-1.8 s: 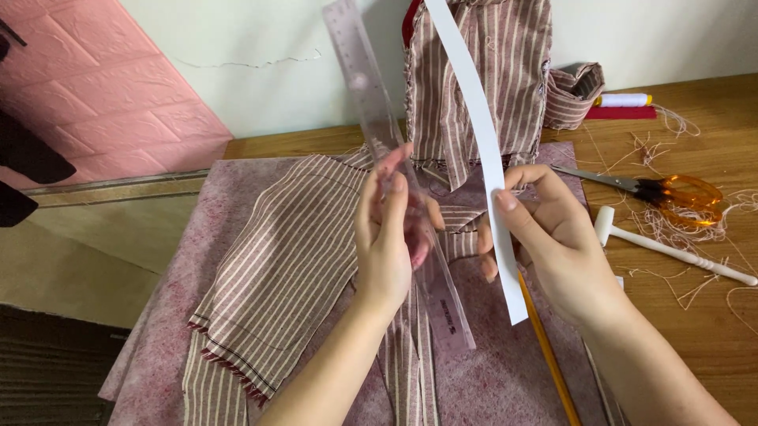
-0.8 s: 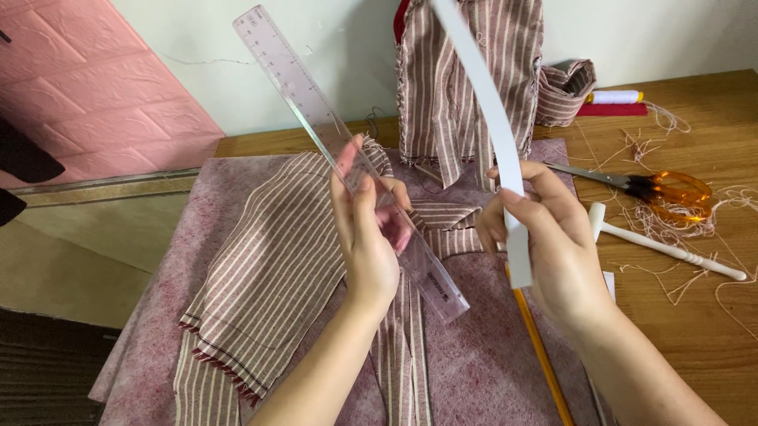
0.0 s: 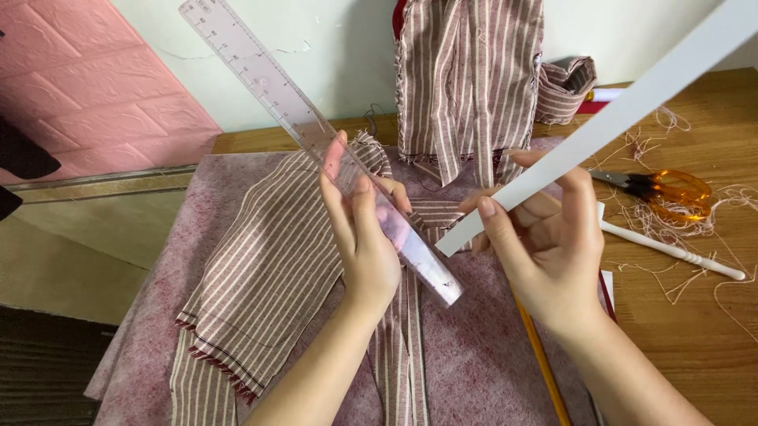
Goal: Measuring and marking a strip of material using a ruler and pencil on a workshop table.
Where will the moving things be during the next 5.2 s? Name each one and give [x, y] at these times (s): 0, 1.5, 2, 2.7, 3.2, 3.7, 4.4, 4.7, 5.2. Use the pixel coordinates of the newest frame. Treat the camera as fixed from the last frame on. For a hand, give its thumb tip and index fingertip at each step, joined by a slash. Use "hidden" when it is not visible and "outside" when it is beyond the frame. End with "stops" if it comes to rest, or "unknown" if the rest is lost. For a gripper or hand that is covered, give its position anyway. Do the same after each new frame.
clear plastic ruler: [322, 148] [324, 164] [321, 162] [317, 157] [320, 155] [324, 156] [324, 149] [355, 163] [362, 149]
long white strip: [598, 130] [609, 159] [610, 185] [609, 184] [613, 210] [612, 217] [597, 147] [621, 154] [483, 90]
left hand: [360, 183]/[349, 142] [352, 183]/[340, 145] [353, 184]/[339, 147] [356, 185]/[341, 150] [362, 186]/[347, 150] [363, 185]/[351, 151] [361, 183]/[353, 149] [362, 179]/[371, 144] [377, 174]/[379, 138]
right hand: [484, 208]/[518, 171] [442, 243]/[451, 253] [440, 245]/[439, 236] [437, 246]/[438, 245] [436, 247]/[445, 254] [436, 245]/[453, 259] [433, 253]/[444, 263] [477, 201]/[473, 221] [475, 204]/[450, 197]

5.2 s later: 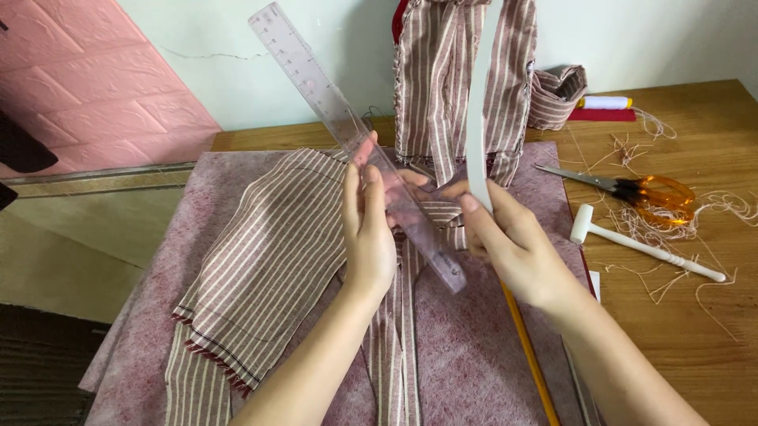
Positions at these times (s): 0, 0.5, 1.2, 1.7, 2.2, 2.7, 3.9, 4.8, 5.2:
clear plastic ruler: [360, 149] [358, 138] [368, 137] [355, 142] [350, 141] [363, 159] stops
long white strip: [477, 95] [421, 111] [369, 144] [356, 157] [361, 156] [366, 156] [370, 161] stops
left hand: [374, 173]/[376, 139] [391, 170]/[379, 136] [353, 168]/[383, 134] [387, 174]/[378, 141] [381, 170]/[376, 140] [384, 171]/[374, 139] stops
right hand: [468, 204]/[444, 197] [432, 227]/[440, 257] [441, 223]/[437, 178] [447, 228]/[435, 197] [444, 236]/[440, 204] [453, 228]/[444, 210] [458, 230]/[444, 209] [456, 234]/[444, 209] [452, 229]/[439, 215]

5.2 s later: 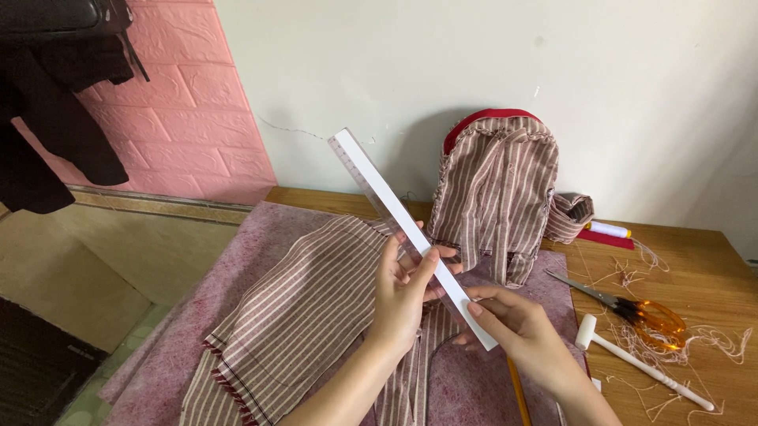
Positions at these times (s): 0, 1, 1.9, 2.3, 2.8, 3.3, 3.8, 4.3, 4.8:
left hand: [433, 254]/[424, 228] [421, 246]/[429, 229] stops

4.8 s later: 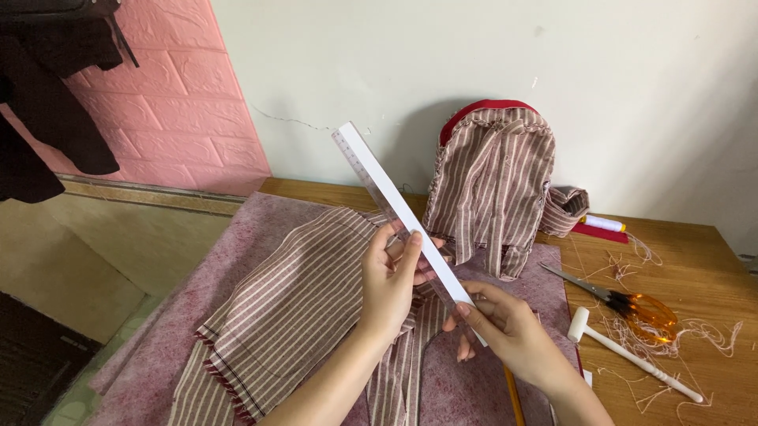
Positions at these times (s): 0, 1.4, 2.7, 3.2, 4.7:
clear plastic ruler: [405, 237] [404, 236] [402, 235] [402, 235] [483, 336]
long white strip: [416, 232] [414, 231] [413, 229] [413, 229] [487, 335]
left hand: [418, 238]/[418, 225] [417, 237]/[418, 225] [417, 238]/[420, 223] [416, 237]/[420, 225] [488, 337]/[504, 317]
right hand: [460, 311]/[446, 295] [462, 309]/[447, 298] [461, 309]/[444, 298] [458, 310]/[446, 302] [509, 276]/[489, 284]

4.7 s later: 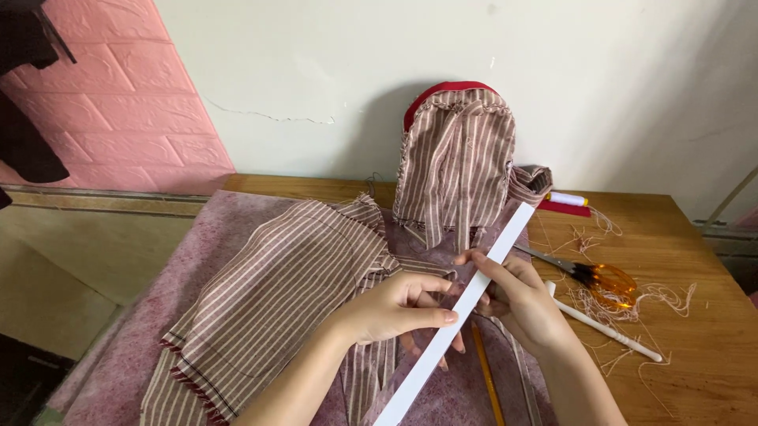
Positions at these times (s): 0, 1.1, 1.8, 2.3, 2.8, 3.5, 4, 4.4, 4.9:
clear plastic ruler: [454, 317] [490, 236] [480, 234] [479, 233] [479, 233] [478, 233] [477, 234] [471, 236] [464, 234]
long white strip: [457, 316] [490, 248] [484, 246] [482, 246] [480, 246] [479, 246] [481, 247] [474, 248] [467, 246]
left hand: [456, 318]/[473, 297] [409, 239]/[442, 286] [400, 237]/[435, 289] [397, 237]/[434, 290] [396, 238]/[435, 291] [370, 235]/[442, 291] [367, 234]/[443, 290] [354, 234]/[437, 274] [351, 231]/[429, 269]
right hand: [476, 257]/[458, 266] [548, 231]/[527, 228] [542, 233]/[525, 227] [541, 232]/[523, 226] [541, 234]/[526, 226] [542, 232]/[525, 226] [549, 231]/[524, 226] [593, 233]/[542, 209] [614, 236]/[578, 214]

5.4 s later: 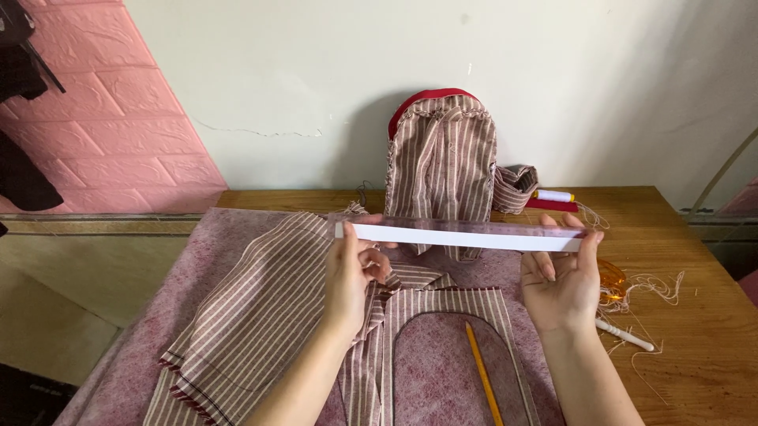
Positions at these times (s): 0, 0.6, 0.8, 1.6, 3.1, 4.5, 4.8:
left hand: [344, 223]/[387, 228] [339, 228]/[358, 235] [335, 227]/[357, 235] stops

